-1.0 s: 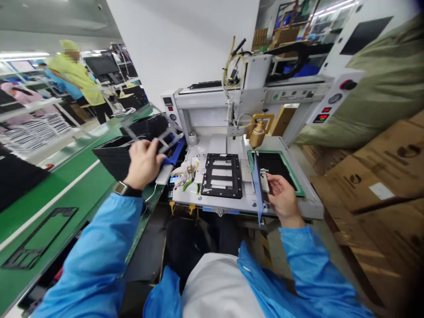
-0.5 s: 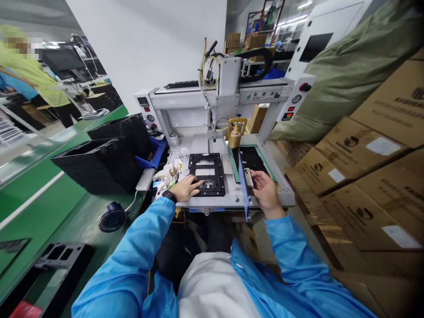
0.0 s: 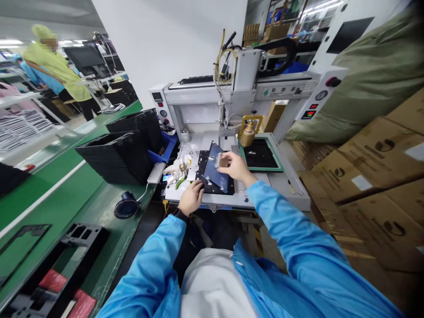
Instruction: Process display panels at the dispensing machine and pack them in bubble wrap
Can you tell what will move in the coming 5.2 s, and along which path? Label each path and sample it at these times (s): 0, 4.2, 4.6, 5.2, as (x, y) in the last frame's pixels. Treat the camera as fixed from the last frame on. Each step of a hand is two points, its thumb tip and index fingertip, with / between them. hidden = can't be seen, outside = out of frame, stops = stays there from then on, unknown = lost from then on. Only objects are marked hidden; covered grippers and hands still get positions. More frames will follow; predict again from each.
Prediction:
blue gridded plate with metal handle: (216, 168) (216, 145) stops
green-framed hinged lid: (261, 153) (294, 174) (293, 166) (293, 166)
black plastic panel frame: (261, 153) (261, 153) (262, 173) (327, 182)
right hand: (217, 169)/(221, 160) (296, 181)/(305, 181) (267, 200)/(261, 180) (310, 206)/(317, 195)

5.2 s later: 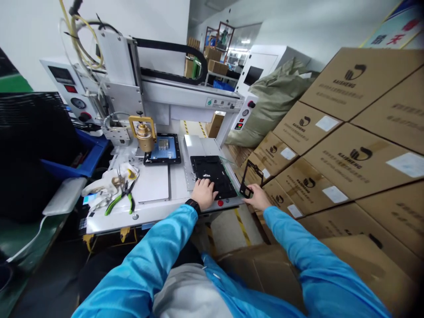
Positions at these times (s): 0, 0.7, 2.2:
green-framed hinged lid: (233, 168) (247, 164) (220, 176)
black plastic panel frame: (252, 178) (296, 180) (146, 231)
left hand: (218, 192)/(214, 185) (216, 193)/(211, 183) outside/(115, 273)
right hand: (243, 198)/(247, 188) (260, 182)/(276, 180) (234, 179)/(235, 179)

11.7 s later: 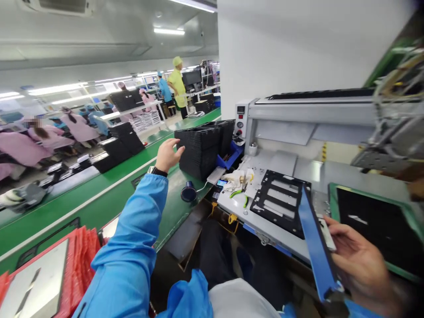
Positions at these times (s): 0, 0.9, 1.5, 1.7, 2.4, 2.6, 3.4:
blue gridded plate with metal handle: hidden (369, 254) (345, 230) (298, 200) (283, 198) stops
black plastic panel frame: hidden (246, 142) (281, 199) stops
left hand: (184, 147)/(180, 140) (231, 171)/(237, 155) (262, 207)/(269, 202) (253, 205)/(258, 197) (214, 248)/(217, 243) (212, 237)/(215, 233) (232, 178)/(232, 176)

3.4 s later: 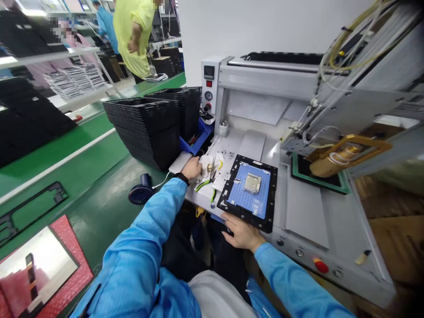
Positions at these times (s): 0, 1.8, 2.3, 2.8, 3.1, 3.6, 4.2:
roll of white masking tape: hidden hidden hidden hidden (191, 165) (202, 159) (201, 155)
right hand: (226, 231)/(223, 226) (218, 241)/(218, 230) (216, 239)/(217, 229) (219, 236)/(220, 228) (221, 233)/(221, 225) (230, 227)/(232, 221) (228, 223)/(230, 220)

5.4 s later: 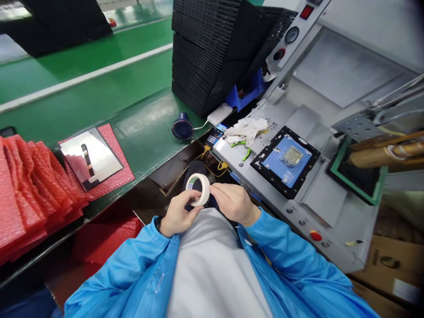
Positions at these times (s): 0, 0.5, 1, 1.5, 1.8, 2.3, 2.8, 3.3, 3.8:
roll of white masking tape: (197, 190) (196, 196) (196, 217) (200, 224) (197, 220) (203, 214) (207, 197) (196, 199) (192, 204)
left hand: (201, 205)/(201, 196) (197, 207)/(196, 197) (198, 204)/(202, 202) (204, 212)/(208, 211) (200, 205)/(204, 205) (204, 206)/(204, 194) (211, 212)/(210, 211) (203, 201)/(204, 194) (195, 207)/(197, 201)
right hand: (216, 193)/(209, 190) (222, 183)/(220, 186) (206, 205)/(205, 205) (212, 209)/(214, 214) (223, 210)/(221, 208) (216, 202)/(216, 207) (226, 192)/(225, 196) (216, 187)/(218, 184) (205, 189)/(203, 191)

